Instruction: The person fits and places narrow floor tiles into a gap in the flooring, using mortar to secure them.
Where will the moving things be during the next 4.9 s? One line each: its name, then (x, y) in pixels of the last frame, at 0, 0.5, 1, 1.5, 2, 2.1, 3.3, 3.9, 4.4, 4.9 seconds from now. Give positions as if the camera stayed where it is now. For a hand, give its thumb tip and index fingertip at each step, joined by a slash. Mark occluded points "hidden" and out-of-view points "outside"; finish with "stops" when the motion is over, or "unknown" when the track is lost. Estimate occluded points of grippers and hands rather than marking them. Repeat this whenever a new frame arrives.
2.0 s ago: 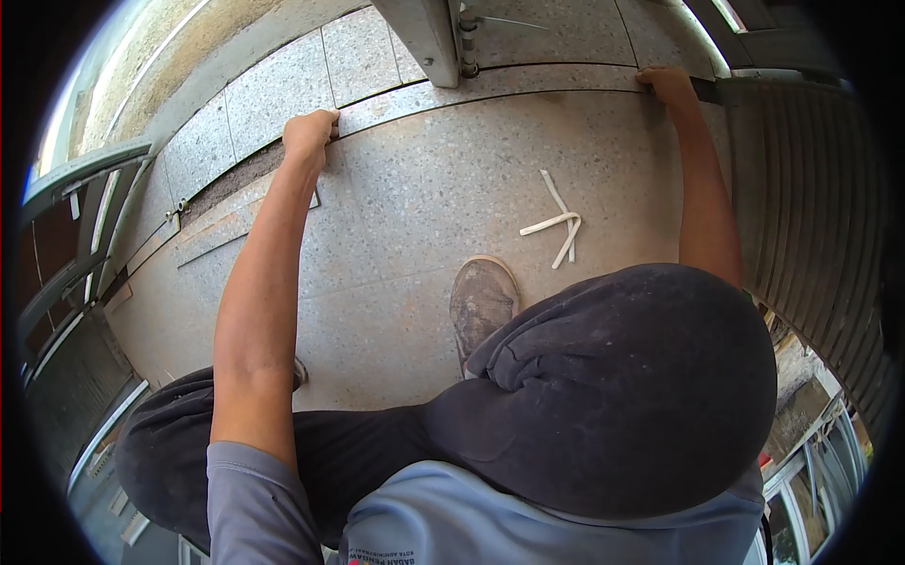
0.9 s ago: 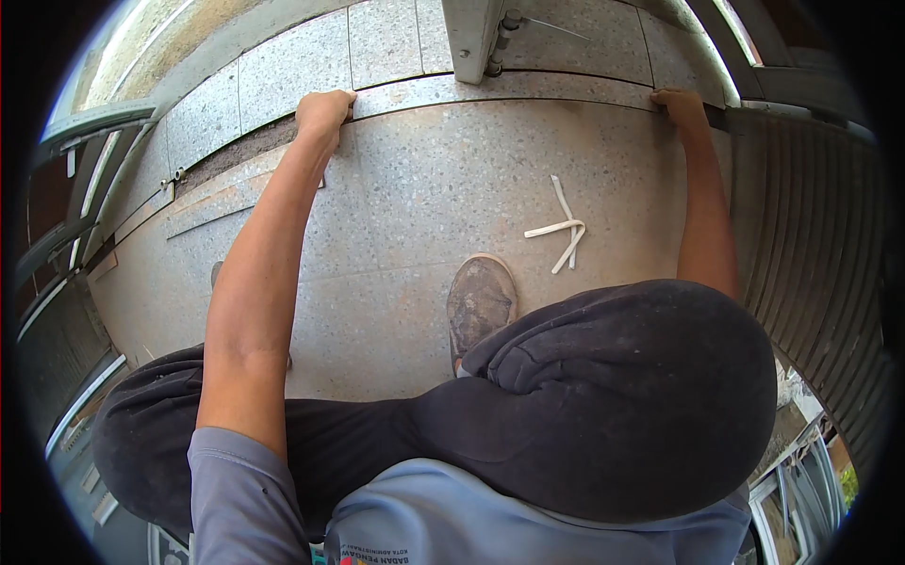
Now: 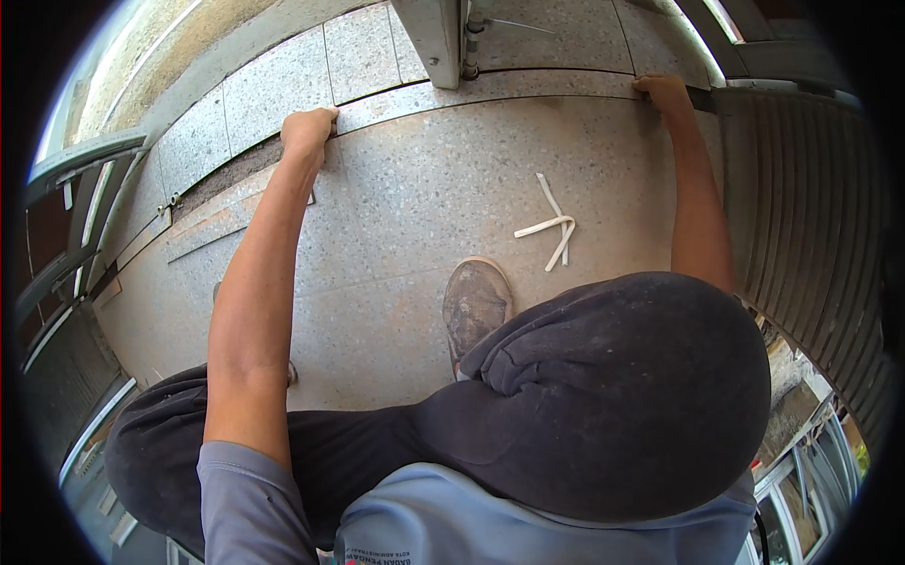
long narrow speckled tile strip: (491, 85) (489, 85) (488, 85) (491, 87) (488, 86) (484, 87) (485, 88) (484, 90) (490, 135) (496, 161)
left hand: (335, 112)/(331, 124) (336, 111)/(332, 122) (337, 112)/(332, 124) (337, 114)/(331, 126) (337, 112)/(334, 124) (336, 112)/(332, 124) (337, 112)/(333, 119) (339, 119)/(331, 128) (338, 168)/(329, 176) (351, 182)/(326, 197)
right hand: (634, 81)/(632, 81) (633, 82)/(633, 82) (634, 82)/(633, 83) (634, 82)/(635, 84) (632, 81)/(635, 84) (631, 83)/(632, 80) (633, 81)/(640, 87) (634, 85)/(641, 86) (642, 119)/(642, 118) (584, 104)/(589, 97)

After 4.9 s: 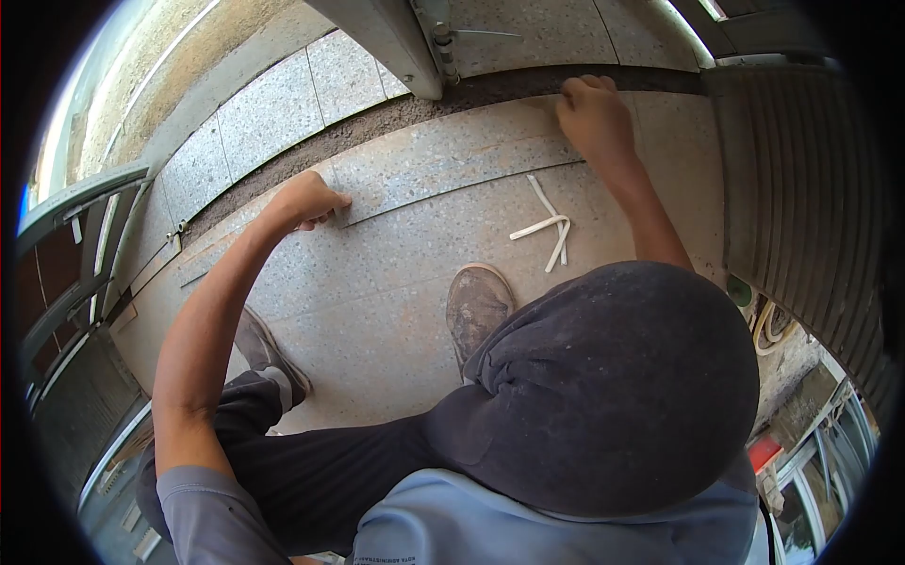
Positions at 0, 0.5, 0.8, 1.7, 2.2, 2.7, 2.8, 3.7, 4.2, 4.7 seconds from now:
left hand: (347, 201)/(324, 216) (352, 172)/(328, 188) (342, 144)/(333, 146) (347, 143)/(364, 126) (352, 140)/(364, 127) (354, 137)/(361, 128) stops
right hand: (566, 101)/(571, 94) (457, 101)/(463, 90) (459, 99)/(457, 89) (502, 94)/(499, 92) (576, 79)/(568, 72) (607, 79)/(602, 76) (594, 77)/(589, 73) (617, 79)/(620, 84) (652, 79)/(658, 80) (647, 80)/(646, 73)

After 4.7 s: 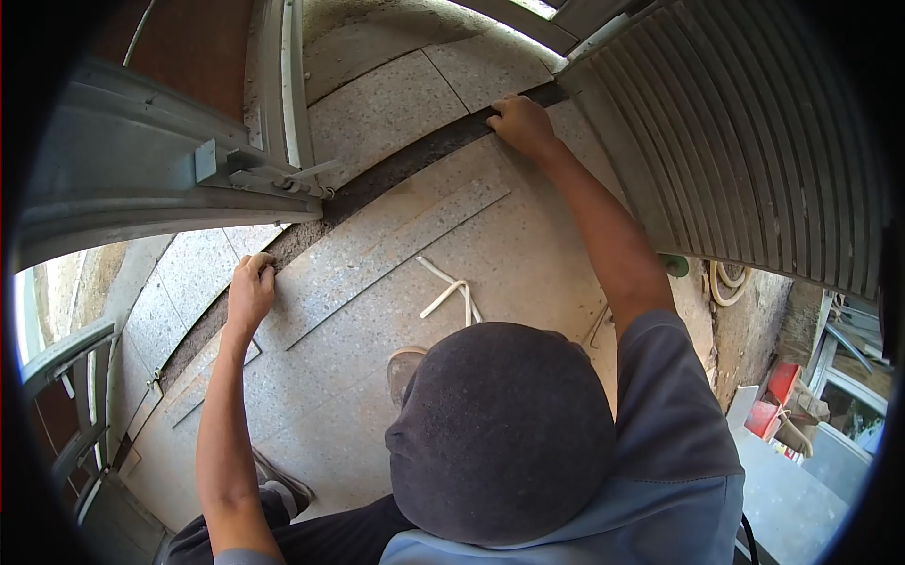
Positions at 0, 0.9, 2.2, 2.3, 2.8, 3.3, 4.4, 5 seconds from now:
left hand: (267, 269)/(268, 261) (268, 266)/(268, 261) (266, 270)/(265, 263) (267, 271)/(266, 263) (256, 279)/(257, 275) (215, 312)/(219, 308) (234, 283)/(238, 269) (259, 263)/(264, 255)
right hand: (497, 117)/(496, 109) (496, 114)/(496, 112) (500, 115)/(496, 111) (504, 113)/(501, 109) (530, 102)/(526, 97) (509, 103)/(514, 104) (370, 249)/(373, 241) (439, 272)/(443, 261)

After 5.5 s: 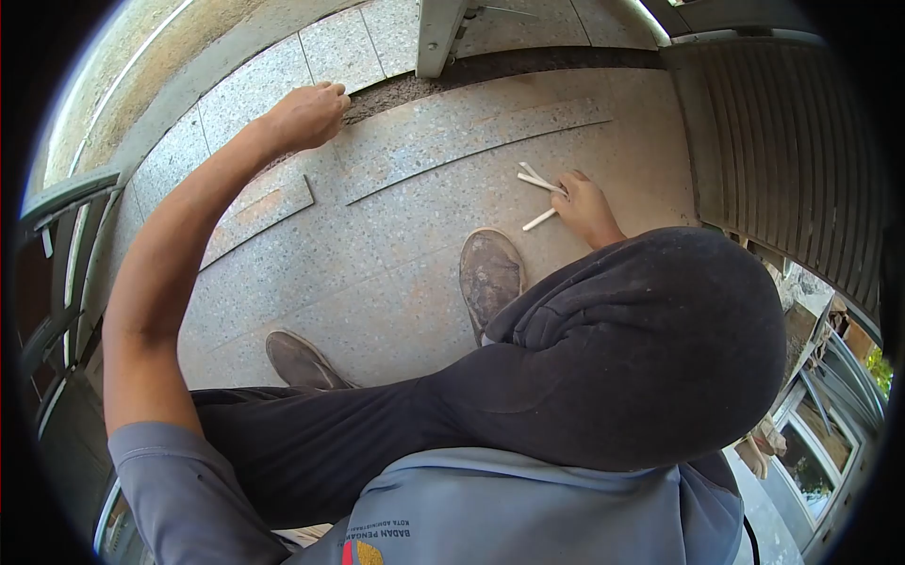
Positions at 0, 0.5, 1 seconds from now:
left hand: (330, 118)/(327, 116) (283, 305)/(258, 303) (251, 257)/(230, 264)
right hand: (560, 198)/(560, 187) (618, 185)/(623, 178) (545, 150)/(551, 143)

